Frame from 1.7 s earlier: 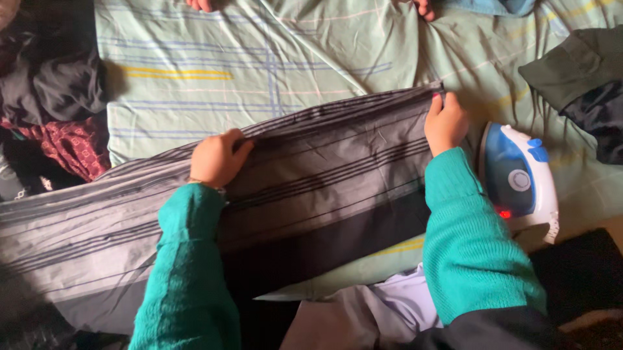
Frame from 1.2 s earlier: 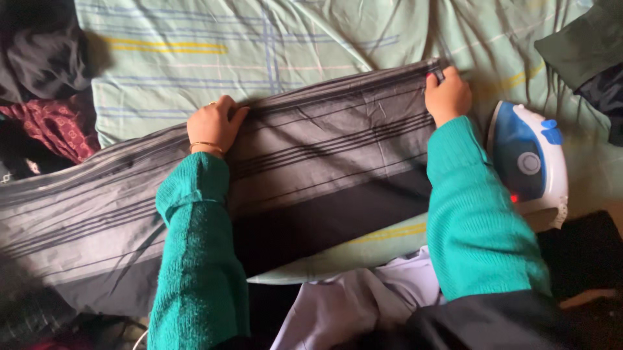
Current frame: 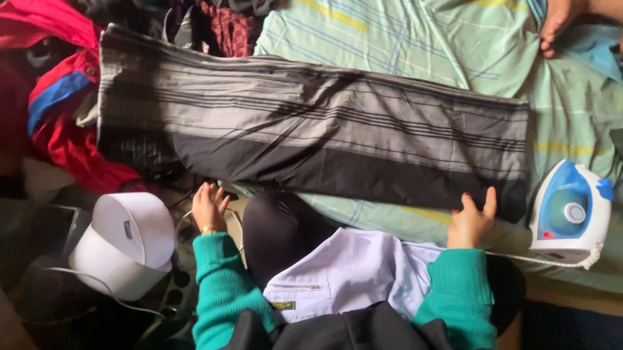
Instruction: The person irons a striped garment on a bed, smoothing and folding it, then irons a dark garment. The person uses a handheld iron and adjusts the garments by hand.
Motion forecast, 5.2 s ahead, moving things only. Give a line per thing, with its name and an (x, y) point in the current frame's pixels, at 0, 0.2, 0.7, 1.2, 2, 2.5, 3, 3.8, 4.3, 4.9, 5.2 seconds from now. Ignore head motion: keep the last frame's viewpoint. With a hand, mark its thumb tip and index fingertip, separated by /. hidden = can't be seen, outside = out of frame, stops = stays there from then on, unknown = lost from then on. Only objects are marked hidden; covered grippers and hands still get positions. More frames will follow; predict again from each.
grey and black striped cloth: (311, 126) (303, 128) (305, 134) (290, 128) (288, 149) (398, 66) (509, 120) (432, 111) (445, 113) (469, 110) (459, 105)
left hand: (204, 186)/(206, 183) (183, 175)/(203, 171) (112, 149)/(128, 142) (78, 137)/(75, 140) unknown
right hand: (467, 198)/(494, 189) (486, 191)/(520, 182) (504, 198)/(560, 189) (482, 197)/(529, 191) (588, 142)/(611, 116) outside (590, 91)/(594, 79) (299, 71)/(304, 63) (293, 74)/(299, 63) (307, 79)/(305, 75) (318, 89)/(323, 82)

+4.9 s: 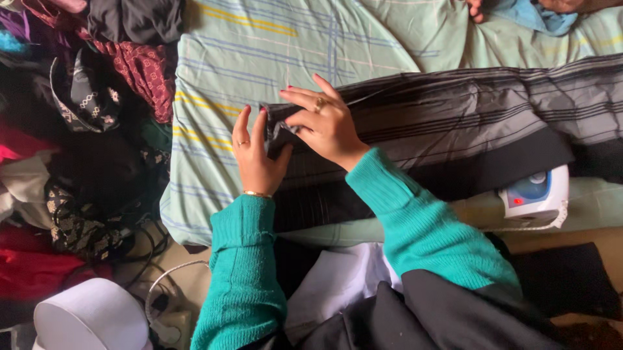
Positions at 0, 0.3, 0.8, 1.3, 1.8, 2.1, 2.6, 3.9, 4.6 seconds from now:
grey and black striped cloth: (487, 131) (475, 128) (446, 115) (437, 109) (473, 126) (467, 138) (483, 153) (462, 133) (456, 143)
blue and white iron: (535, 192) (535, 192) (535, 192) (535, 192) (535, 192) (535, 192) outside (383, 204) (338, 198)
left hand: (289, 145)/(262, 111) (307, 179)/(290, 147) (278, 201)/(265, 210) (281, 203)/(266, 205) (270, 194)/(263, 198) (264, 188)/(256, 190) (265, 189)/(257, 190) (286, 165)/(268, 159) (254, 199)/(242, 197)
right hand: (294, 123)/(294, 121) (318, 137)/(328, 132) (235, 87)/(248, 81) (232, 69)/(246, 69) (519, 138)/(554, 121) (544, 167)/(584, 146) outside (399, 190)/(405, 150) (371, 188)/(355, 164)

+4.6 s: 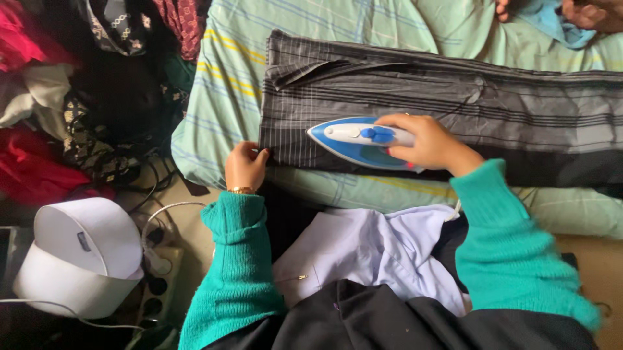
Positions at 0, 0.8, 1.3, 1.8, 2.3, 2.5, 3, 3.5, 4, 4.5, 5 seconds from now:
grey and black striped cloth: (477, 122) (478, 116) (475, 121) (474, 124) (475, 122) (472, 122) (472, 122) (469, 118) (453, 107) stops
blue and white iron: (365, 141) (340, 138) (398, 152) (452, 166) (368, 164) (343, 160) (298, 135) (359, 148) (320, 77) (315, 107) (310, 104)
left hand: (269, 149)/(257, 146) (276, 154)/(264, 155) (284, 154)/(269, 163) (271, 154)/(261, 164) (256, 156)/(246, 165) (227, 145)/(224, 155) (213, 144)/(215, 151) (273, 152)/(257, 151) (271, 156)/(260, 150) (262, 148)/(261, 150) (268, 150)/(260, 152)
right hand: (389, 150)/(379, 124) (341, 142)/(358, 128) (405, 157)/(418, 144) (457, 170)/(473, 160) (371, 172)/(391, 159) (344, 167)/(364, 154) (295, 135)/(324, 126) (361, 154)/(378, 140) (315, 71)/(341, 64) (314, 99)/(337, 92) (308, 96)/(336, 86)

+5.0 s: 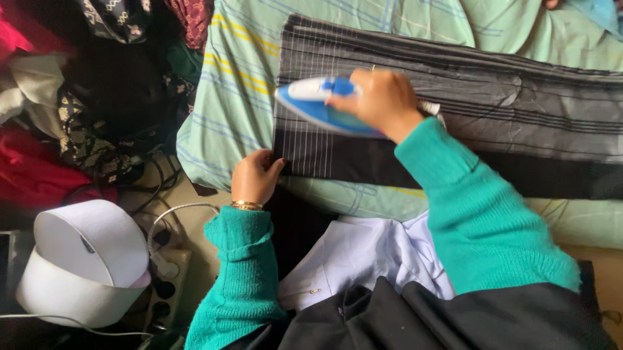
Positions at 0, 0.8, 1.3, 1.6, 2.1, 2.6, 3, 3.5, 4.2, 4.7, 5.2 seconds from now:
grey and black striped cloth: (501, 122) (521, 140) (529, 136) (530, 130) (534, 135) (529, 143) (512, 136) (513, 137) (522, 140) (525, 134) (526, 140)
blue and white iron: (329, 105) (422, 163) (418, 169) (335, 139) (365, 88) (399, 173) (379, 114) (390, 136) (400, 86) (435, 143) (439, 112)
left hand: (282, 157)/(273, 157) (276, 153)/(273, 160) (272, 153)/(270, 158) (276, 151)/(272, 160) (277, 153)/(269, 166) (275, 140)/(264, 151) (278, 112)/(266, 122) stops
right hand: (330, 101)/(361, 89) (430, 157)/(455, 156) (425, 167)/(445, 160) (330, 136)/(359, 134) (364, 71)/(388, 76) (408, 161)/(410, 160) (386, 96)/(401, 74) (399, 121)/(411, 100) (410, 63)/(425, 48) (444, 129)/(461, 108) (451, 94)/(459, 81)

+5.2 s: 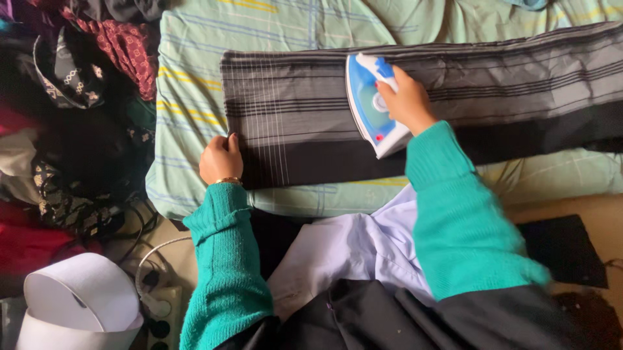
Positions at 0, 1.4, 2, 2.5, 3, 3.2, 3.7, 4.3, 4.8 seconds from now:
grey and black striped cloth: (443, 107) (457, 101) (447, 112) (451, 112) (447, 107) (451, 113) (451, 104) (442, 103) (444, 105)
blue and white iron: (377, 102) (354, 142) (479, 143) (453, 100) (441, 118) (438, 110) (413, 111) (391, 94) (371, 84)
right hand: (380, 85)/(387, 72) (357, 137)/(363, 114) (495, 122)/(493, 121) (465, 74)/(465, 72) (451, 92)/(451, 88) (448, 84)/(447, 81) (422, 85)/(420, 77) (396, 68)/(395, 64) (374, 57)/(375, 54)

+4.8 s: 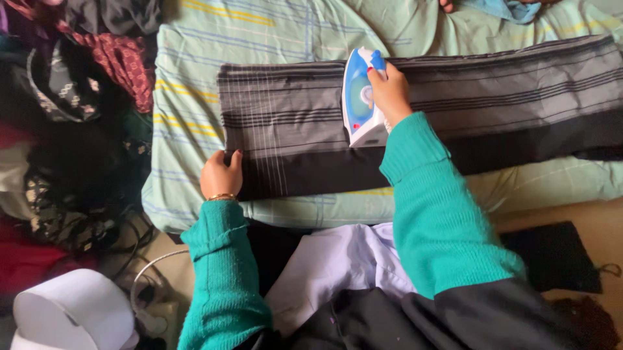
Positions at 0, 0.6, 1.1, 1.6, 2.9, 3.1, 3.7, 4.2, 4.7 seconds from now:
grey and black striped cloth: (438, 117) (436, 120) (433, 120) (433, 115) (421, 120) (417, 121) (430, 118) (437, 113) (444, 119)
blue and white iron: (366, 97) (447, 129) (456, 151) (357, 165) (310, 121) (291, 119) (261, 134) (352, 127) (453, 132)
left hand: (239, 150)/(227, 164) (239, 152)/(230, 162) (236, 151)/(227, 165) (230, 156)/(226, 166) (248, 172)/(231, 170) (247, 172)/(233, 172) (250, 182)/(247, 171) (249, 165)/(243, 170) (251, 161)/(241, 167)
right hand: (368, 71)/(370, 67) (453, 113)/(463, 106) (461, 135)/(463, 130) (367, 165)/(365, 140) (306, 100)/(313, 94) (284, 96)/(291, 89) (256, 123)/(264, 98) (351, 117)/(361, 94) (457, 116)/(466, 108)

